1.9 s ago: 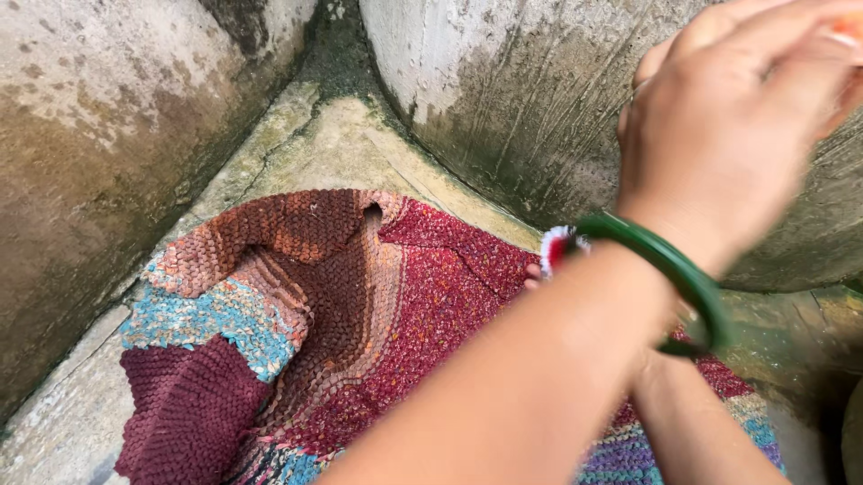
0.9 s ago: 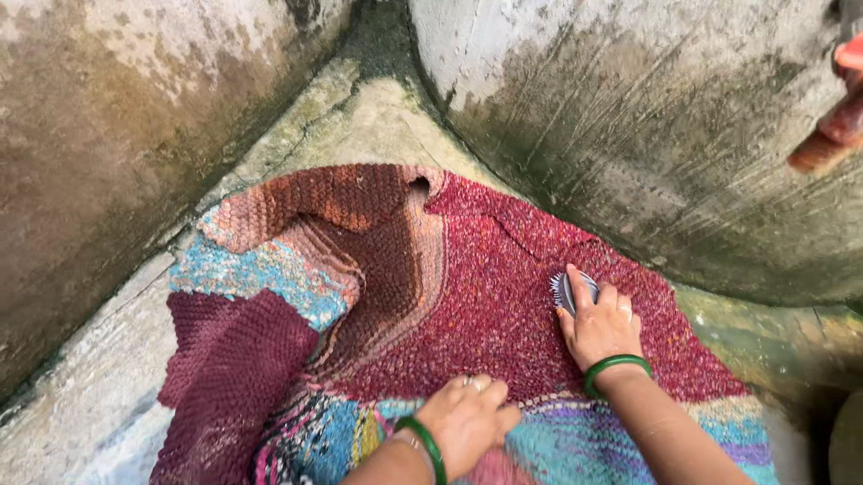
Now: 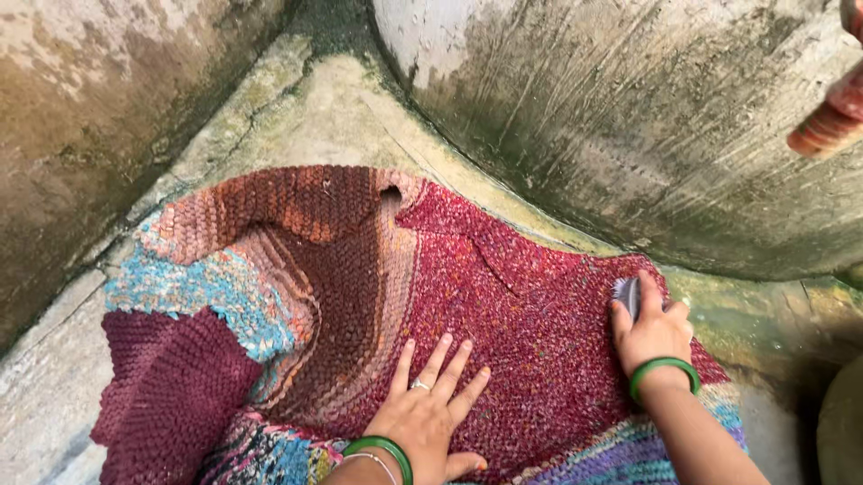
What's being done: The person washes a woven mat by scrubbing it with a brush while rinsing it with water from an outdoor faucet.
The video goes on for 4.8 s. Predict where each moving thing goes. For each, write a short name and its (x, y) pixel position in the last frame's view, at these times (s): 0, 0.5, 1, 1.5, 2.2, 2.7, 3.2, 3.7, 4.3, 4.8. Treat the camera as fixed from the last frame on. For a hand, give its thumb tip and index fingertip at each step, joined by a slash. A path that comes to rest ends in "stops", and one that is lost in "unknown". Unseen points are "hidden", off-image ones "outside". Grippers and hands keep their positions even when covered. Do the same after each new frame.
multicolored woven mat: (411, 350) (421, 330) (403, 345) (406, 345) (409, 363) (394, 379) (391, 379) (389, 377) (398, 367) (406, 372)
scrub brush with red and white bristles: (631, 304) (565, 256) (516, 290) (470, 281) (508, 257) (600, 316) (557, 366) (527, 380) (496, 364) (469, 355)
left hand: (484, 465)/(486, 366) (490, 433)/(477, 339) (461, 397)/(436, 326) (467, 393)/(435, 325) (475, 390)/(438, 322) (459, 378)/(429, 309) (461, 374)/(445, 304) (466, 359)/(439, 281) (442, 343)/(442, 292) (439, 350)/(435, 300)
right hand: (604, 307)/(627, 271) (548, 266)/(569, 225) (523, 310)/(499, 275) (468, 302)/(460, 257) (489, 263)/(504, 224) (597, 333)/(598, 297) (554, 386)/(555, 337) (518, 408)/(524, 350) (494, 401)/(497, 348) (462, 390)/(469, 335)

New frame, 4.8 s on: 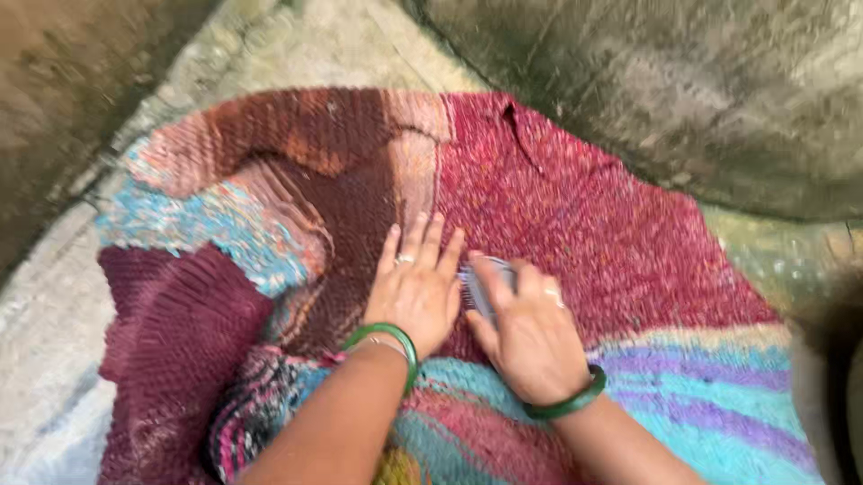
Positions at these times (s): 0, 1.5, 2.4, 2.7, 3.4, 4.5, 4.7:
multicolored woven mat: (425, 303) (420, 298) (432, 314) (433, 310) (426, 307) (430, 323) (457, 352)
scrub brush with red and white bristles: (489, 290) (757, 319) (536, 268) (601, 259) (637, 269) (674, 334) (710, 426)
left hand: (458, 283)/(454, 231) (456, 290)/(455, 236) (466, 300)/(457, 244) (464, 299)/(458, 244) (459, 296)/(453, 242) (482, 396)/(498, 272) (489, 454)/(526, 342)
right hand: (482, 325)/(489, 269) (734, 320)/(785, 286) (533, 282)/(543, 245) (601, 281)/(608, 242) (630, 282)/(645, 239) (670, 364)/(694, 297) (692, 459)/(742, 387)

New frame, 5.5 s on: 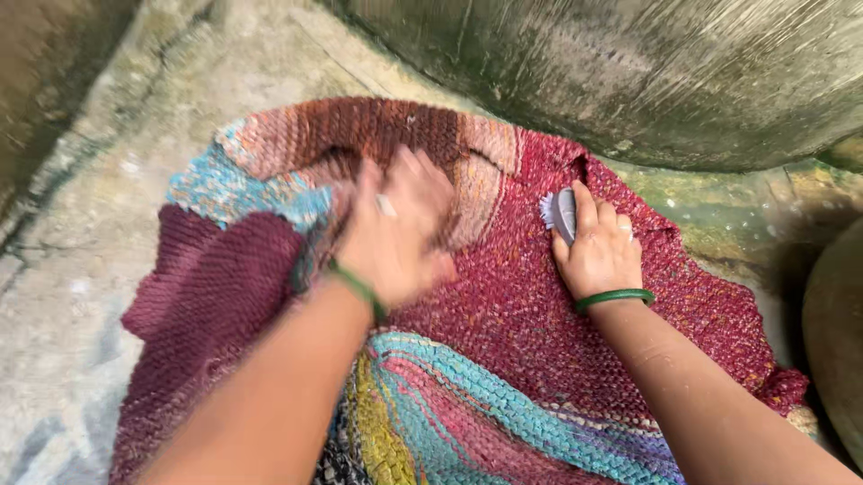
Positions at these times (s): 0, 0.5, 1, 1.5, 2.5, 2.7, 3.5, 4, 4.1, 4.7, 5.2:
multicolored woven mat: (445, 307) (454, 304) (444, 326) (434, 324) (435, 323) (431, 320) (443, 311) (432, 310) (435, 312) (440, 319) (442, 320)
scrub brush with red and white bristles: (564, 217) (515, 285) (595, 237) (589, 241) (507, 340) (634, 262) (489, 328) (581, 284) (473, 344) (454, 384) (439, 393)
left hand: (450, 265)/(444, 178) (462, 397)/(469, 298) (457, 405)/(468, 312) (459, 397)/(462, 298) (458, 395)/(454, 296) (462, 393)/(454, 296) (462, 389)/(457, 290) (460, 391)/(451, 290) (461, 394)/(452, 289) (432, 330)/(441, 269) (409, 299)/(428, 253)
right hand: (553, 236)/(578, 184) (511, 309)/(527, 247) (576, 247)/(617, 206) (570, 250)/(612, 210) (514, 355)/(512, 294) (610, 261)/(657, 239) (479, 352)/(510, 285) (568, 288)/(605, 273) (482, 359)/(501, 289) (452, 404)/(444, 350) (453, 390)/(415, 356)

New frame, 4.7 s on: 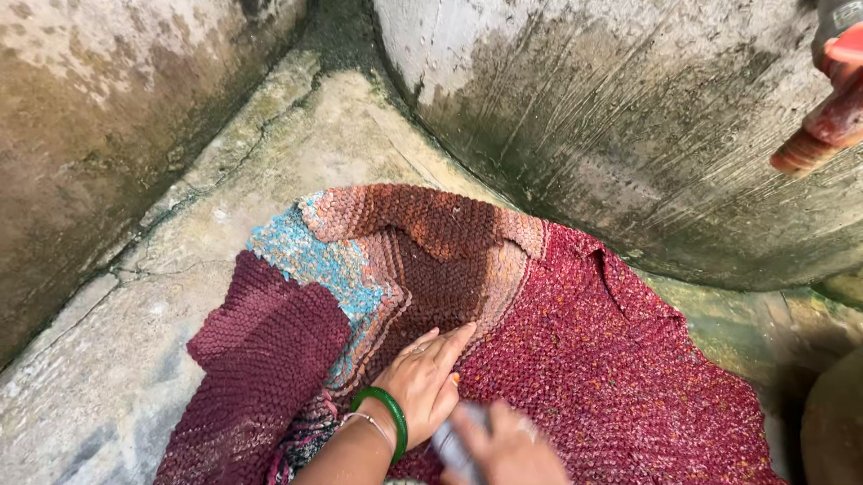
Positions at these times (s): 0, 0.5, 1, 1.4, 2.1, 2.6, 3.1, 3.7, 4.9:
multicolored woven mat: (458, 370) (461, 372) (464, 371) (455, 364) (464, 354) (458, 390) (457, 364) (468, 356) (473, 344)
scrub brush with red and white bristles: (461, 439) (446, 446) (426, 430) (495, 375) (634, 335) (605, 427) (631, 384) (553, 376) (587, 241)
left hand: (450, 380)/(465, 322) (433, 347)/(455, 306) (424, 333)/(454, 314) (430, 332)/(456, 318) (493, 402)/(482, 348) (471, 480)/(443, 457) (529, 342)/(527, 304) (518, 409)/(534, 377) outside
right hand: (457, 460)/(455, 403) (460, 445)/(428, 404) (437, 468)/(430, 405) (481, 383)/(519, 350) (614, 337)/(658, 313) (590, 414)/(620, 381) (610, 371)/(594, 339) (544, 398)/(563, 331) (612, 199)/(580, 196)

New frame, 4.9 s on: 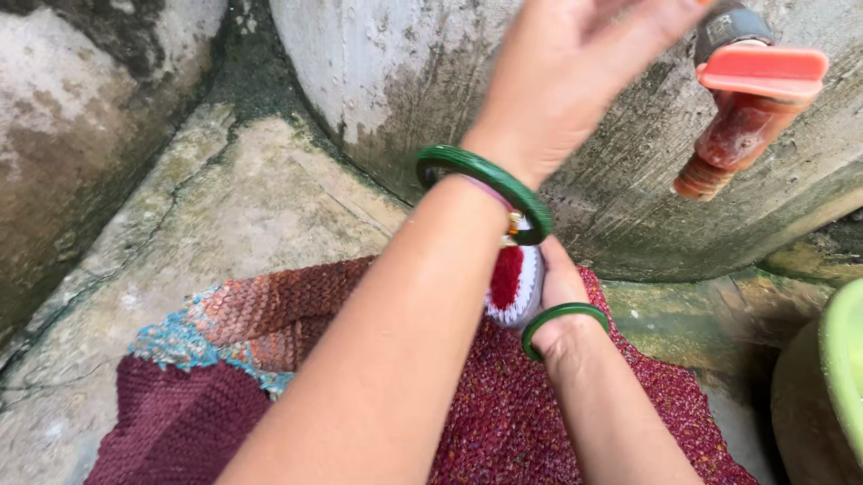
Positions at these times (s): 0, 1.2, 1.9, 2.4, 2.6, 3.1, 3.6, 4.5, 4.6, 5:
multicolored woven mat: (411, 404) (423, 376) (387, 371) (388, 380) (389, 389) (383, 383) (376, 377) (380, 385) (382, 383) (394, 390)
scrub brush with red and white bristles: (514, 276) (485, 339) (486, 392) (563, 345) (548, 388) (471, 337) (534, 333) (515, 290) (529, 278) (526, 403)
left hand: (680, 17)/outside (484, 415)/(465, 337) (440, 427)/(445, 400) (502, 420)/(492, 342) (499, 437)/(503, 376) (482, 424)/(487, 386) (484, 423)/(490, 380) (500, 369)/(483, 311) (498, 349)/(488, 284) (475, 391)/(478, 336)
right hand: (531, 230)/(501, 230) (479, 356)/(499, 308) (498, 340)/(503, 292) (551, 355)/(579, 313) (544, 401)/(560, 342) (471, 359)/(456, 301) (546, 341)/(540, 313) (531, 253)/(517, 259) (549, 244)/(515, 251) (520, 425)/(515, 361)

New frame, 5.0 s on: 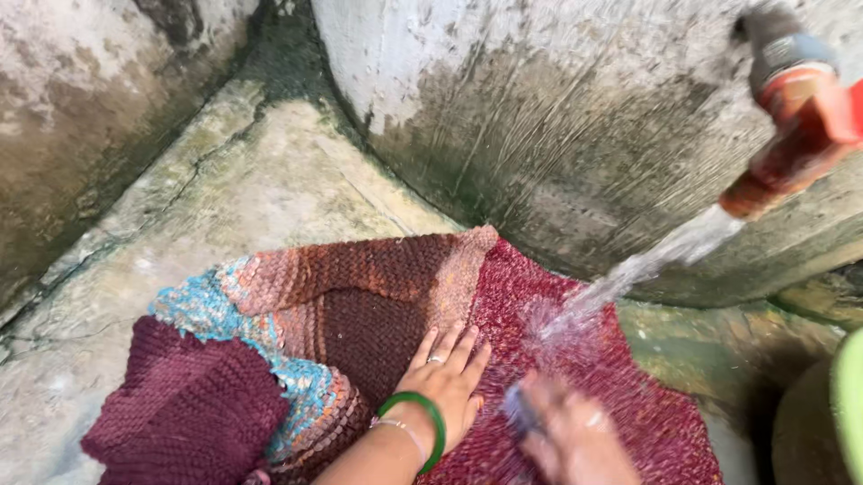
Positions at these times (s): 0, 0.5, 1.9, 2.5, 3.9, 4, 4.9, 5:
multicolored woven mat: (398, 384) (386, 390) (392, 373) (392, 373) (451, 371) (446, 373) (462, 425) (446, 432)
scrub brush with red and white bristles: (527, 411) (480, 463) (505, 237) hidden (702, 349) stops
red faucet handle: (841, 115) (841, 115) (839, 116) (802, 89) stops
left hand: (477, 394)/(484, 340) (465, 393)/(470, 337) (806, 129)/(777, 112) (728, 59)/(748, 49) (463, 248)/(465, 235) (475, 255)/(479, 228) (301, 472)/(259, 460) (252, 464)/(216, 448)
right hand: (519, 433)/(519, 367) (494, 460)/(470, 423) (546, 252)/(528, 252) (535, 288)/(533, 275) (652, 418)/(688, 419) (661, 403)/(695, 405) (568, 436)/(591, 382) (584, 471)/(591, 404)

